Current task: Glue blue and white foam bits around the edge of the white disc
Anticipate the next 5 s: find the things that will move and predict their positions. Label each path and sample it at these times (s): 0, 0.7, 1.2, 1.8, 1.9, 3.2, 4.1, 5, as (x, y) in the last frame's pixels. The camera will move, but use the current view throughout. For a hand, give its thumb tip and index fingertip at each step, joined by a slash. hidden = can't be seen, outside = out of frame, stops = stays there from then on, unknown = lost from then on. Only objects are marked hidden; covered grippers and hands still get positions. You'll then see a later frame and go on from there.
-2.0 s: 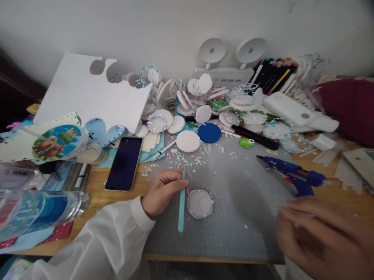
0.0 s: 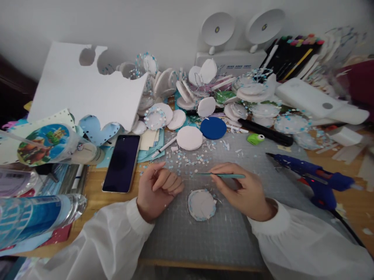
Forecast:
teal tweezers: (222, 176) (224, 174) (216, 182) (222, 167) (220, 169) (229, 177) (230, 174) (242, 168)
small blue foam bit: hidden hidden hidden (199, 175) (196, 177) (193, 179) (193, 184) (204, 170)
left hand: (168, 164)/(153, 189) (169, 163)/(153, 189) (169, 165)/(153, 190) (191, 175)/(196, 168) (194, 179)/(198, 174) (197, 185)/(195, 182) (194, 186)/(193, 188) (185, 174)/(186, 189)
right hand: (213, 177)/(211, 176) (214, 176)/(212, 175) (208, 183)/(206, 183) (222, 165)/(223, 166) (221, 167)/(221, 167) (223, 179)/(225, 177) (229, 174)/(230, 172) (235, 169)/(238, 168)

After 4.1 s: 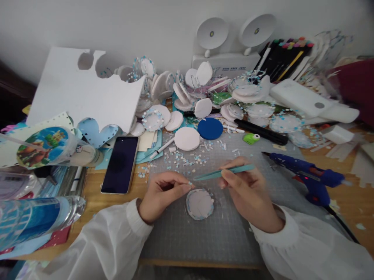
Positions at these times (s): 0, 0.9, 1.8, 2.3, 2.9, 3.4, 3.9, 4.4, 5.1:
teal tweezers: (225, 173) (236, 166) (253, 182) (248, 169) (237, 174) (251, 168) (235, 180) (236, 181) (233, 175)
small blue foam bit: (191, 184) (200, 169) hidden hidden hidden hidden (200, 185) stops
left hand: (191, 185)/(190, 187) (182, 174)/(183, 189) (167, 168)/(177, 198) (156, 159)/(157, 185) (161, 161)/(156, 184) (170, 164)/(165, 185) (201, 188)/(199, 188) (198, 185)/(200, 187) (198, 184)/(197, 189)
right hand: (224, 172)/(225, 171) (230, 167)/(232, 167) (230, 180)/(230, 177) (236, 172)/(237, 170) (228, 176)/(227, 174) (240, 169)/(243, 168) (230, 181)/(232, 179) (231, 181)/(233, 178) (231, 176)/(232, 175)

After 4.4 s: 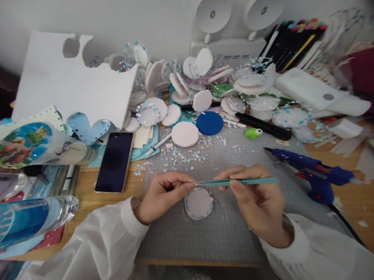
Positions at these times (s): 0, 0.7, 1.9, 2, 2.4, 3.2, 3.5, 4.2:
teal tweezers: (237, 182) (234, 174) (169, 214) (169, 214) (171, 213) (179, 216) stops
blue hot glue gun: (311, 170) (311, 170) (311, 170) (311, 170) (348, 164) (237, 168) stops
small blue foam bit: (196, 184) (198, 182) (180, 172) (181, 173) (185, 174) (192, 183) stops
left hand: (195, 184)/(198, 186) (196, 184)/(194, 188) (179, 187)/(177, 202) (180, 189)/(177, 204) (184, 189)/(179, 204) (191, 199)/(184, 213) stops

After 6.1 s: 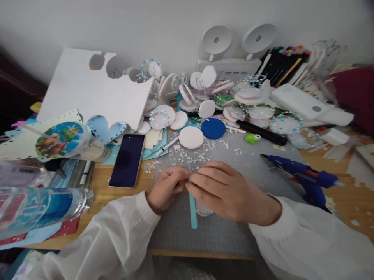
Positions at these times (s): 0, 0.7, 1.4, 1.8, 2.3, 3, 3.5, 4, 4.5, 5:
teal tweezers: (192, 204) (255, 158) (243, 171) (240, 172) (238, 172) (236, 172) stops
white disc edged with foam bits: (203, 210) (207, 199) (205, 198) stops
left hand: (190, 172)/(178, 185) (204, 189)/(206, 185) (198, 182)/(196, 190) (199, 182)/(196, 192) stops
right hand: (196, 193)/(187, 188) (239, 161)/(242, 159) (231, 175)/(234, 173) (228, 176)/(229, 174) (226, 176)/(228, 175) (225, 177)/(228, 176) (225, 176)/(228, 175) (225, 176)/(227, 175) (225, 176)/(227, 177) (226, 176)/(227, 174)

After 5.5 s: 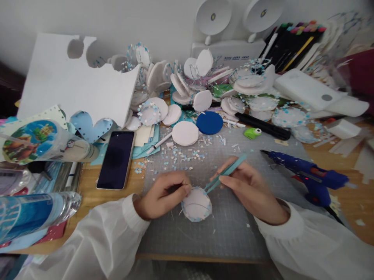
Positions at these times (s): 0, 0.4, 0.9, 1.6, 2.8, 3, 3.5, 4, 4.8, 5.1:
teal tweezers: (227, 173) (229, 179) (217, 174) (219, 172) (225, 177) (226, 177) (230, 167) (230, 165) (241, 166) (232, 172)
left hand: (190, 186)/(186, 198) (191, 186)/(186, 198) (192, 189)/(190, 200) (199, 191)/(195, 195) (196, 187)/(194, 192) (196, 189)/(193, 193) (197, 188)/(194, 193) (187, 182)/(201, 178) (175, 164)/(175, 171) (172, 167)/(171, 181)
right hand: (220, 176)/(221, 174) (220, 184)/(220, 181) (215, 174)/(213, 170) (214, 177)/(214, 172) (216, 183)/(219, 179) (219, 180)/(222, 177) (229, 163)/(234, 168) (229, 160)/(233, 164) (223, 165)/(228, 164) (217, 171)/(219, 171)

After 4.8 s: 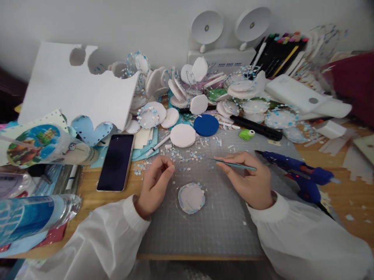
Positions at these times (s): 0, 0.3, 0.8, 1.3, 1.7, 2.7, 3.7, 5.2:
teal tweezers: (235, 165) (227, 171) (224, 167) (220, 169) (225, 165) (218, 175) stops
left hand: (173, 165)/(173, 171) (170, 167)/(169, 181) (175, 173)/(156, 189) (179, 177)/(158, 193) (179, 178)/(159, 193) (188, 184)/(191, 183) (189, 183)/(191, 184) (189, 187)/(192, 187)
right hand: (219, 165)/(223, 164) (213, 171)/(215, 170) (213, 167)/(214, 166) (209, 166)/(210, 166) (212, 164)/(216, 166) (213, 175)/(221, 175) stops

